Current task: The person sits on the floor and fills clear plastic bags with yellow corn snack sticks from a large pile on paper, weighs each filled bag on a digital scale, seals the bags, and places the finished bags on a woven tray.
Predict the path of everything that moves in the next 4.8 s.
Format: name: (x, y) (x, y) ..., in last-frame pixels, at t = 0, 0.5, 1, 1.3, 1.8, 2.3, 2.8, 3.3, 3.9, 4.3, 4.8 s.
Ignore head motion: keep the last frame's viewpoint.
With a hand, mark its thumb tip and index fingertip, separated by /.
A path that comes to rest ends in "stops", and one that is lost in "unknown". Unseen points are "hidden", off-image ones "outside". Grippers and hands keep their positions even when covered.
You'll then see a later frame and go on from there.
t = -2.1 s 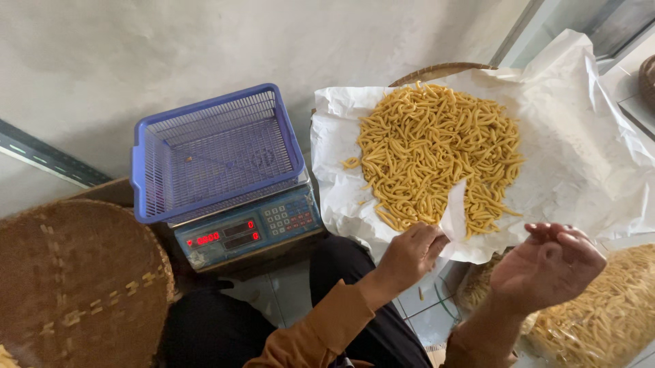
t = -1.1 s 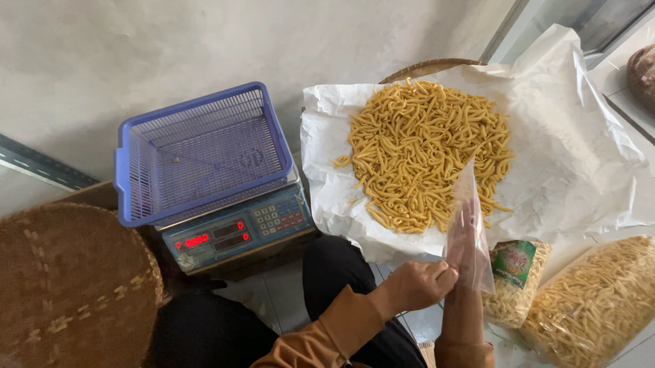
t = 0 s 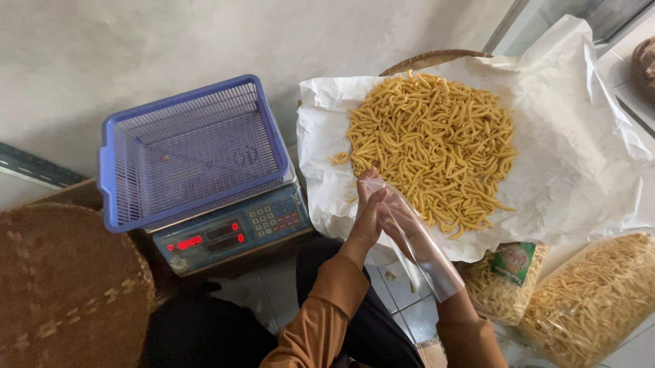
clear plastic bag: (409, 235) (408, 232) (389, 196) (354, 179) (370, 175) (374, 170) (379, 166) (383, 167) (394, 171) (392, 162) (406, 157)
handful of yellow snack sticks: hidden hidden hidden hidden hidden hidden (451, 157) (484, 139) (458, 157) (430, 151) hidden
left hand: (383, 192)/(374, 174) (396, 194)/(386, 181) (330, 169)/(345, 160) (297, 167)/(318, 154) (313, 165)/(329, 159) (317, 167)/(336, 163) (319, 165)/(335, 153) (326, 163)/(337, 155) (335, 160)/(333, 167) (337, 162)/(338, 170) (357, 163)/(374, 166)
right hand: (380, 225)/(373, 204) (387, 233)/(392, 204) (511, 238)/(513, 231) (364, 179)/(363, 159) (380, 172)/(379, 155) (439, 157)/(465, 140) (443, 163)/(457, 149) (479, 159)/(488, 134) (460, 177)/(453, 154) (431, 168)/(428, 138) (420, 146)/(420, 133)

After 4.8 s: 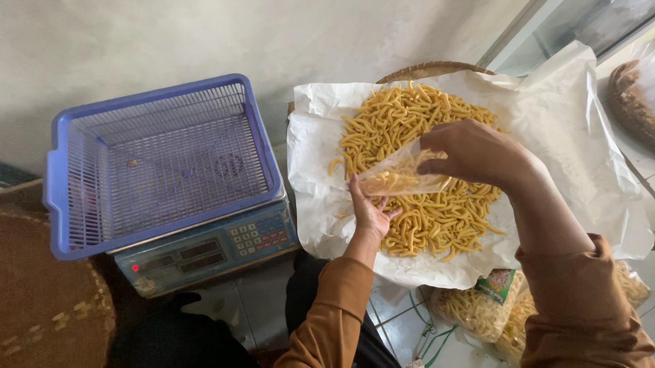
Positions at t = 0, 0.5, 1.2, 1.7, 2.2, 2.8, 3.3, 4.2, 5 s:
clear plastic bag: (402, 174) (408, 162) (423, 156) (385, 153) (379, 150) (398, 159) (400, 159) (401, 163) (357, 138)
handful of yellow snack sticks: hidden hidden hidden hidden hidden (493, 128) (458, 145) hidden hidden
left hand: (349, 175)/(364, 176) (353, 170)/(364, 174) (354, 164)/(354, 163) (323, 153)/(328, 150) (322, 155)/(327, 152) (336, 159)/(340, 159) (337, 159)/(342, 158) (353, 159)/(356, 163) (330, 158)/(348, 154)
right hand: (421, 168)/(421, 153) (431, 131)/(418, 120) (514, 100)/(513, 95) (365, 205)/(387, 167) (383, 208)/(387, 180) (478, 149)/(479, 123) (463, 159)/(458, 129) (440, 164)/(423, 146) (395, 203)/(420, 181)

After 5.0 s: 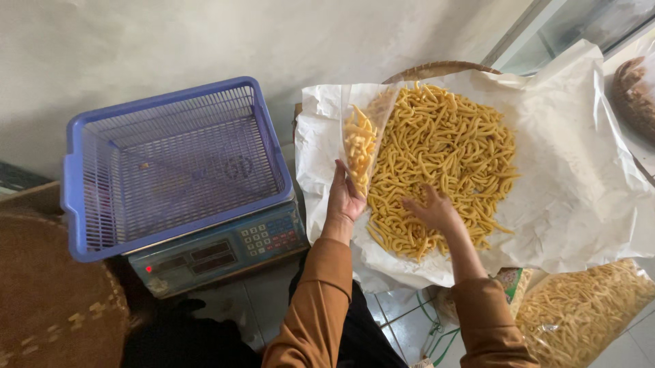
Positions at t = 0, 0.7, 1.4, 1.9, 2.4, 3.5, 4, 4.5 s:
clear plastic bag: (363, 138) (379, 137) (391, 137) (410, 152) (407, 151) (408, 160) (388, 141) (385, 141)
handful of yellow snack sticks: hidden hidden (418, 170) (532, 100) (463, 111) hidden hidden hidden
left hand: (336, 159)/(354, 154) (342, 160)/(356, 154) (347, 158)/(355, 153) (356, 159)/(355, 154) (353, 161)/(355, 156) (370, 169)/(372, 154) (344, 162)/(352, 152) (340, 162)/(351, 152)
right hand: (401, 202)/(426, 180) (412, 189)/(436, 171) (403, 182)/(412, 158) (533, 91)/(558, 73) (470, 113)/(484, 82) (447, 136)/(434, 119) (408, 156)/(433, 141) (384, 190)/(388, 170)

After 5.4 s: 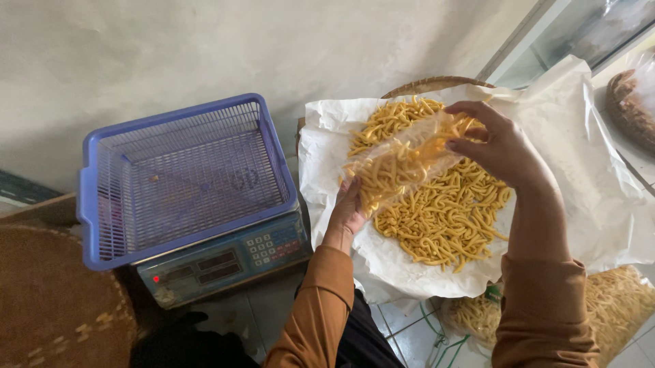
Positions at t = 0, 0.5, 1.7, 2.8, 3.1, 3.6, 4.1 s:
clear plastic bag: (404, 164) (404, 165) (217, 160) (246, 192) stops
handful of yellow snack sticks: (461, 130) (434, 148) hidden hidden hidden hidden hidden
small pinch of yellow snack sticks: hidden hidden hidden hidden hidden (417, 202) (327, 205)
left hand: (359, 177)/(362, 167) (362, 177)/(365, 166) (325, 290)/(330, 276) (349, 268)/(347, 259) stops
right hand: (452, 145)/(452, 113) (465, 123)/(455, 118) (225, 140)/(221, 137) (399, 205)/(404, 194) (430, 213)/(446, 194) (405, 206)/(412, 197) (343, 224)/(332, 199)

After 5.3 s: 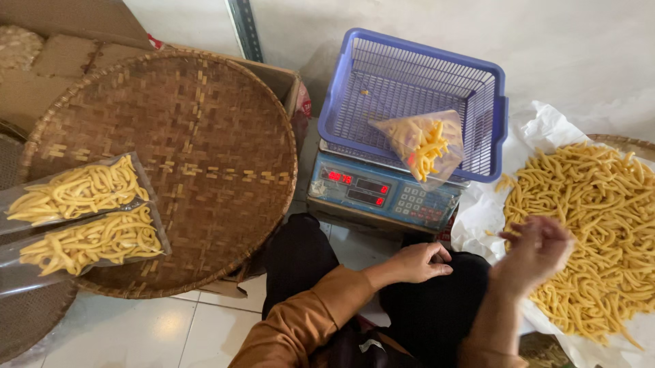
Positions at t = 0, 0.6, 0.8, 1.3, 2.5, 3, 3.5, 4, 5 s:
clear plastic bag: (423, 146) (411, 137) (416, 114) (314, 47) (34, 147) (169, 198) stops
left hand: (451, 272)/(447, 260) (395, 161)/(405, 150) (408, 123)/(406, 115) outside/(253, 2) outside (3, 108)/outside (439, 265)/(448, 261) (472, 331)/(492, 322) (498, 324)/(500, 323)
right hand: (534, 219)/(545, 219) (502, 219)/(514, 212) (489, 212)/(493, 208) (490, 209)/(493, 206) (480, 201)/(482, 201) (480, 219)/(481, 215) (585, 326)/(592, 328) (544, 338)/(549, 338) (543, 327)/(546, 326)

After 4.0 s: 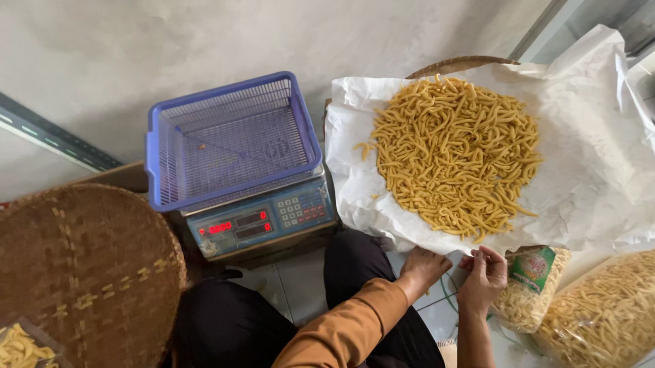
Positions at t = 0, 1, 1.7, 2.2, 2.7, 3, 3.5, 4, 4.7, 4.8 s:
clear plastic bag: hidden hidden (524, 271) (464, 223) (434, 207) (449, 205) (486, 245) (453, 224) (414, 194) (410, 193)
left hand: (435, 281)/(444, 262) (441, 263)/(443, 261) (491, 312)/(499, 302) (483, 270)/(452, 267) (467, 258)/(460, 254) (467, 257)/(464, 253) (463, 315)/(451, 308) (413, 183)/(411, 159) (356, 165)/(374, 158) (351, 166)/(371, 158)
right hand: (480, 252)/(483, 249) (472, 244)/(474, 241) (613, 291)/(635, 294) (570, 303)/(577, 292) (483, 253)/(482, 248) (474, 260)/(468, 231) (505, 214)/(498, 192) (413, 207)/(415, 182) (559, 212)/(569, 212) (471, 172)/(474, 165)

